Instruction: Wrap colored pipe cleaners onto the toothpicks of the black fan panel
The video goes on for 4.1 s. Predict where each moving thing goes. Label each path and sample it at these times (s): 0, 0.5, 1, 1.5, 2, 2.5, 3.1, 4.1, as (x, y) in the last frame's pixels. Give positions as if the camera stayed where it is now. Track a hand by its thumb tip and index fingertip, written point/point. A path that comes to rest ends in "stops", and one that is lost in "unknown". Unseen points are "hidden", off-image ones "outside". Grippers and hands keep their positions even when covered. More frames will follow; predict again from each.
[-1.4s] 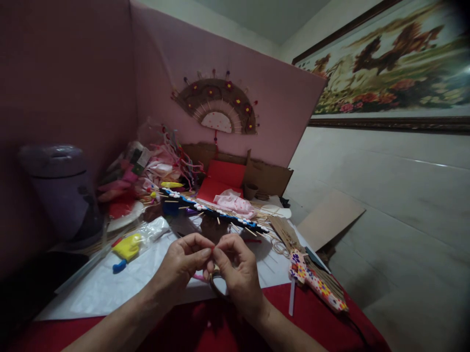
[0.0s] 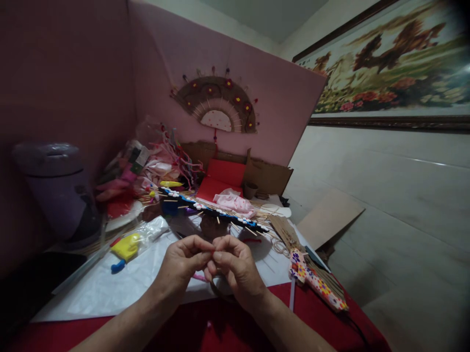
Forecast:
left hand: (217, 252)/(213, 252) (215, 252)/(212, 253) (216, 251)/(214, 251) (215, 251)/(214, 252) (217, 253)/(213, 254) (214, 250)/(211, 250) (213, 248)/(207, 248) (212, 248)/(203, 248)
right hand: (215, 254)/(220, 252) (213, 254)/(219, 253) (214, 254)/(220, 253) (215, 251)/(220, 250) (215, 251)/(219, 249) (213, 249)/(214, 249) (211, 255)/(213, 251) (210, 257)/(205, 255)

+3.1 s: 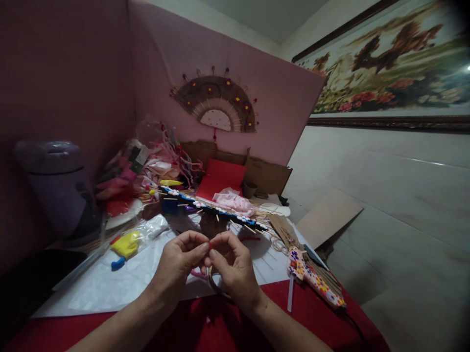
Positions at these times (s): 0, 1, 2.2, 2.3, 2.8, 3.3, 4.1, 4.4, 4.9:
small red pipe cleaner coil: (209, 246) (208, 247) (212, 242) (214, 241) (214, 245) (214, 247) (213, 246) (220, 251) (235, 260)
left hand: (212, 245)/(207, 245) (211, 245)/(202, 245) (215, 244)/(211, 244) (214, 244)/(213, 245) (205, 251)/(215, 251) (204, 253)/(212, 255) (209, 245)/(210, 249) (219, 241)/(214, 255) (219, 245)/(216, 251)
right hand: (210, 251)/(212, 248) (209, 253)/(205, 251) (215, 248)/(210, 252) (215, 246)/(211, 251) (215, 250)/(211, 257) (212, 253)/(210, 262) (215, 252)/(211, 252) (216, 249)/(209, 239) (219, 250)/(214, 247)

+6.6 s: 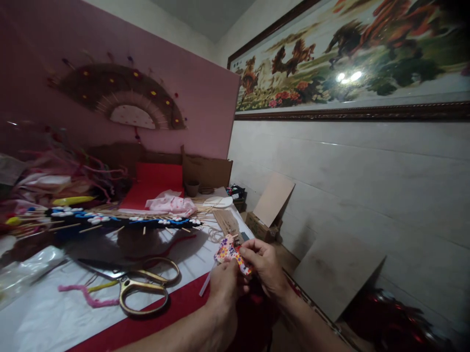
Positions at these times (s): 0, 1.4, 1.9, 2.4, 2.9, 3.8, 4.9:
floral patterned hot glue gun: (232, 256) hidden hidden (201, 260) (202, 263) (205, 269) (207, 268)

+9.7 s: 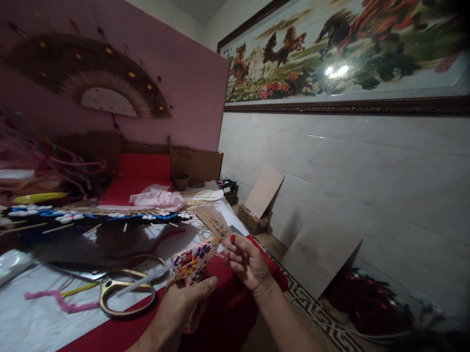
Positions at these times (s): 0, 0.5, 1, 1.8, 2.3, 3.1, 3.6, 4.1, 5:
small red pipe cleaner coil: (233, 238) (243, 230) (281, 210) (224, 206) (211, 206) (202, 201) (196, 209) (195, 209) (192, 211)
floral patterned hot glue gun: (191, 263) (192, 252) (230, 238) (217, 245) stops
black fan panel with toothpicks: (99, 218) (99, 218) (99, 218) (99, 218) (99, 218) (126, 213) (122, 215) (119, 219) (115, 224)
left hand: (219, 273)/(205, 298) (211, 264)/(204, 284) (227, 248)/(226, 239) (193, 218)/(193, 221) (190, 206)/(194, 212) (187, 211)/(193, 216) stops
right hand: (236, 239)/(236, 242) (246, 233)/(247, 238) (282, 215)/(286, 217) (227, 207)/(229, 212) (211, 207)/(217, 211) (201, 200)/(207, 204) (195, 207)/(201, 213) stops

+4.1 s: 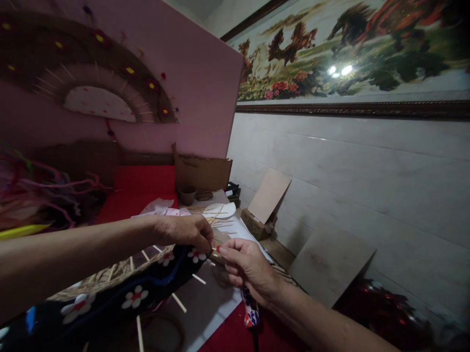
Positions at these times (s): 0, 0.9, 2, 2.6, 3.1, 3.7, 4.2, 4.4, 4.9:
black fan panel with toothpicks: (117, 290) (111, 296) (112, 297) (114, 292) (117, 284) (19, 321) stops
left hand: (208, 253)/(211, 254) (208, 253)/(211, 254) (209, 252)/(215, 251) (207, 253)/(212, 256) (213, 248)/(211, 252) (206, 239)/(191, 263) outside outside outside
right hand: (220, 248)/(226, 253) (217, 250)/(222, 255) (222, 252)/(222, 257) (254, 266)/(252, 272) (279, 295)/(273, 297) outside unknown

